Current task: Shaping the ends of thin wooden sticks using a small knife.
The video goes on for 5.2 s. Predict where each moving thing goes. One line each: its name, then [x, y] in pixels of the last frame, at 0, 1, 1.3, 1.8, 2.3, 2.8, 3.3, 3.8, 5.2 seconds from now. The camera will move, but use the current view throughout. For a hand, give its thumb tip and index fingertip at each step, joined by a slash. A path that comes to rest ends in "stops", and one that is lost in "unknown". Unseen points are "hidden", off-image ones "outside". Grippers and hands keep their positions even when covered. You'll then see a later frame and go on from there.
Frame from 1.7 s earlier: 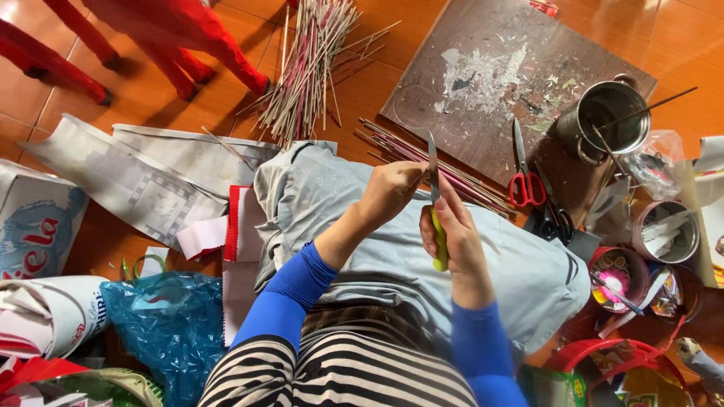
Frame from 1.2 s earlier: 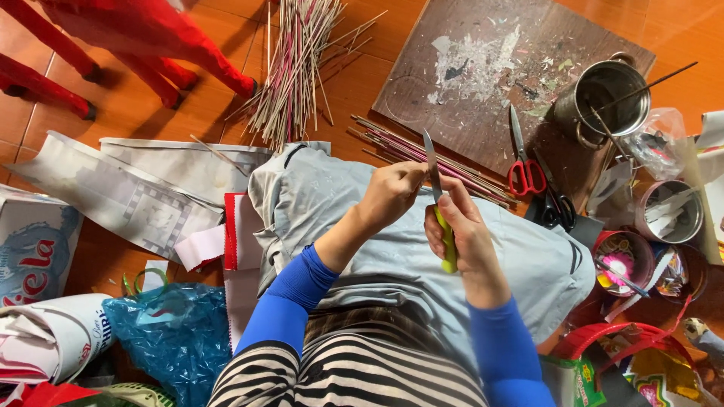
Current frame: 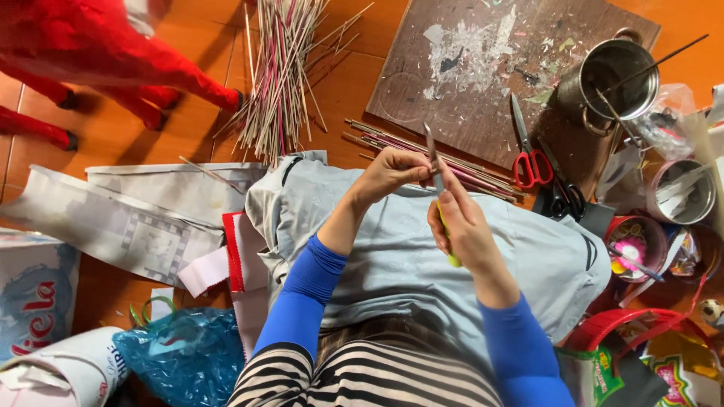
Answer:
small knife with yellow-green handle: [441, 194] [427, 193] [424, 194] [420, 194] [416, 190] [412, 182] stops
thin wooden stick: [432, 171] [412, 174] [411, 174] [406, 176] [403, 174] [403, 170] [404, 168] stops
left hand: [425, 171]/[434, 171] [413, 170]/[420, 174] [413, 170]/[421, 170] [408, 168]/[413, 171] [405, 163]/[413, 169] stops
right hand: [442, 192]/[435, 157] [432, 187]/[419, 162] [426, 189]/[420, 161] [421, 187]/[415, 162] [419, 184]/[412, 161] [411, 182]/[414, 154] [418, 180]/[413, 158] stops

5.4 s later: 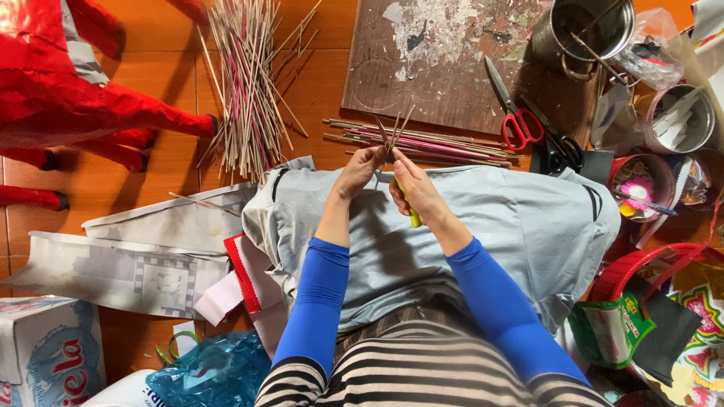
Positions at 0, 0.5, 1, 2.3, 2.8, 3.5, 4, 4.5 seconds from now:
small knife with yellow-green handle: [396, 172] [395, 171] [394, 172] [391, 182] [399, 186] [403, 153] [405, 149] [431, 192]
thin wooden stick: [387, 151] [386, 149] [386, 149] [337, 102] [279, 77] [269, 80] [263, 83] [263, 83]
thin wooden stick: hidden hidden hidden hidden hidden hidden [383, 142] [411, 185]
left hand: [384, 148]/[396, 154] [386, 149]/[396, 154] [379, 145]/[395, 154] [363, 128]/[364, 122] [297, 108]/[299, 97] [327, 121]/[314, 107] [357, 142]/[357, 138] [396, 178]/[399, 166]
right hand: [397, 163]/[389, 147] [395, 163]/[387, 147] [393, 163]/[387, 147] [390, 175]/[383, 163] [388, 177]/[385, 178] [407, 159]/[408, 153] [408, 152]/[409, 148] [443, 177]/[418, 153]

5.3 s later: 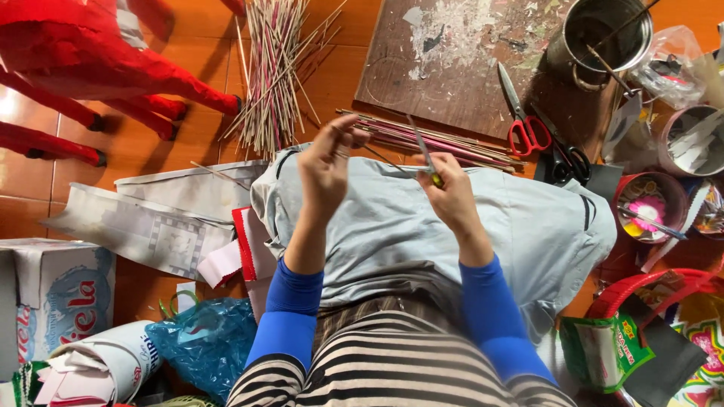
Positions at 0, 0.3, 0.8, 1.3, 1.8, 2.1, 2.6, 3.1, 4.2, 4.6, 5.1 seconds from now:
small knife with yellow-green handle: [430, 165] [424, 179] [416, 195] [418, 204] [422, 207] [436, 232] [440, 212] [441, 202] [421, 197] [423, 195] [434, 213]
thin wooden stick: [373, 153] [364, 153] [392, 167] [402, 178] [406, 175] [403, 175] [401, 174] [399, 168] [379, 163] [380, 159] [387, 161]
left hand: [350, 137]/[355, 117] [320, 117]/[327, 103] [387, 163]/[387, 150] [402, 175]/[406, 163] [407, 180]/[412, 170] [418, 179]/[420, 179] [423, 175]/[426, 174] [416, 177]/[423, 167] [394, 170]/[401, 169] [393, 165]/[401, 162] [400, 166]/[402, 168]
right hand: [418, 172]/[415, 158] [407, 190]/[405, 190] [430, 189]/[406, 151] [427, 200]/[408, 169] [428, 204]/[415, 173] [429, 207]/[419, 173] [441, 203]/[428, 173] [443, 196]/[432, 174] [423, 194]/[413, 162] [425, 190]/[417, 156] [429, 192]/[423, 160]

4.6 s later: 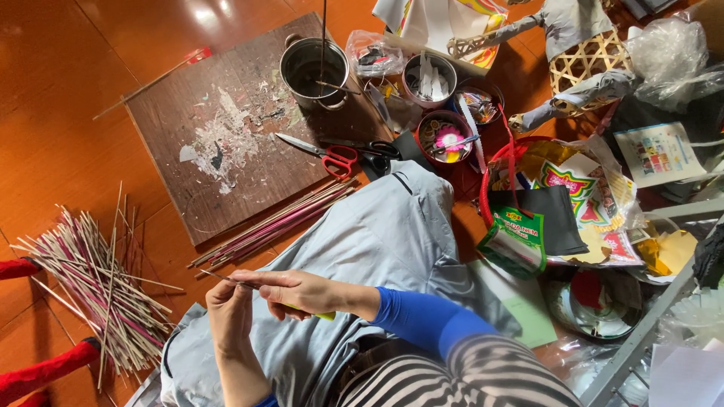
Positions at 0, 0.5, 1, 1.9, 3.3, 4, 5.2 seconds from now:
small knife with yellow-green handle: [267, 294] [294, 294] [293, 295] [307, 305] [307, 306] [304, 303] [302, 302]
thin wooden stick: [238, 284] [252, 275] [288, 280] [271, 267] [144, 314] stops
left hand: [241, 285]/[247, 276] [258, 273]/[260, 273] [273, 280]/[276, 277] [263, 284]/[256, 277] [184, 278]/[171, 274] [247, 252]/[246, 246] [235, 286]/[237, 282]
right hand: [262, 291]/[236, 273] [273, 285]/[248, 267] [285, 288]/[267, 279] [291, 297]/[281, 289] [289, 298]/[281, 296] [291, 295]/[283, 294] [289, 295]/[278, 289]

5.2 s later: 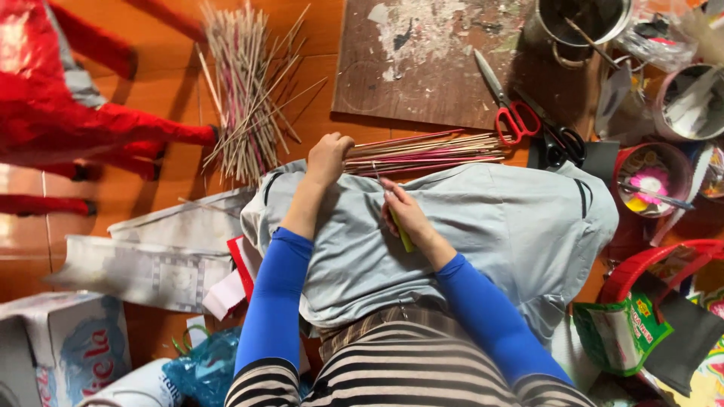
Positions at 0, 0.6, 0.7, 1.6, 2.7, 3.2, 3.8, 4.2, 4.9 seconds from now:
small knife with yellow-green handle: [391, 207] [384, 210] [378, 224] [388, 232] [379, 221] [359, 209] [372, 208] [366, 207] [373, 203]
thin reddish wooden stick: [402, 144] [352, 185] [355, 196] [361, 198] [381, 182] [354, 182] [339, 175] [331, 176] [246, 100]
left hand: [347, 150]/[351, 148] [338, 184]/[340, 173] [331, 189]/[330, 173] [362, 204]/[364, 186] [372, 186]/[382, 170] [349, 183]/[354, 178] [339, 179]/[331, 161] [333, 173]/[331, 167] [261, 96]/[263, 97]
right hand: [387, 193]/[379, 181] [391, 190]/[387, 221] [384, 207]/[349, 207] [386, 227]/[370, 209] [378, 207]/[362, 196] [358, 201]/[344, 175] [358, 189]/[351, 175] [357, 193]/[347, 184] [366, 191]/[358, 180]

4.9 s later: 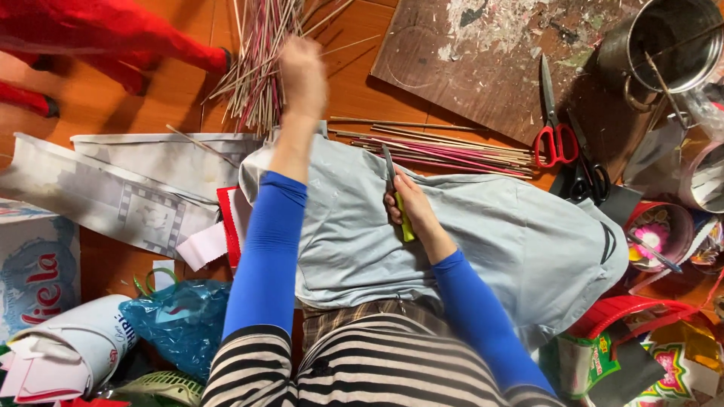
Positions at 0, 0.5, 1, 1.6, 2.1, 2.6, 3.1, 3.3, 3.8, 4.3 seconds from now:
small knife with yellow-green handle: [397, 192] [429, 186] [442, 188] [448, 244] [438, 243] [438, 244] [437, 246] [436, 243] [437, 236] [426, 232]
thin wooden stick: hidden [436, 141] [436, 165] [438, 198] [426, 200] [422, 198] [419, 202] [421, 202] [424, 203] [417, 193]
left hand: [310, 40]/[310, 41] [407, 133]/[405, 130] [429, 171]/[444, 150] [428, 202]/[438, 191] [420, 199]/[423, 190] [418, 201]/[421, 192] [415, 205]/[422, 197] [416, 203]/[421, 196] [421, 203]/[428, 200] [411, 192]/[418, 191]
right hand: [394, 178]/[387, 163] [437, 174]/[440, 157] [452, 183]/[441, 159] [461, 250]/[440, 196] [450, 243]/[430, 197] [449, 241]/[428, 200] [442, 244]/[422, 204] [443, 241]/[427, 211] [443, 231]/[433, 212] [430, 230]/[415, 197]

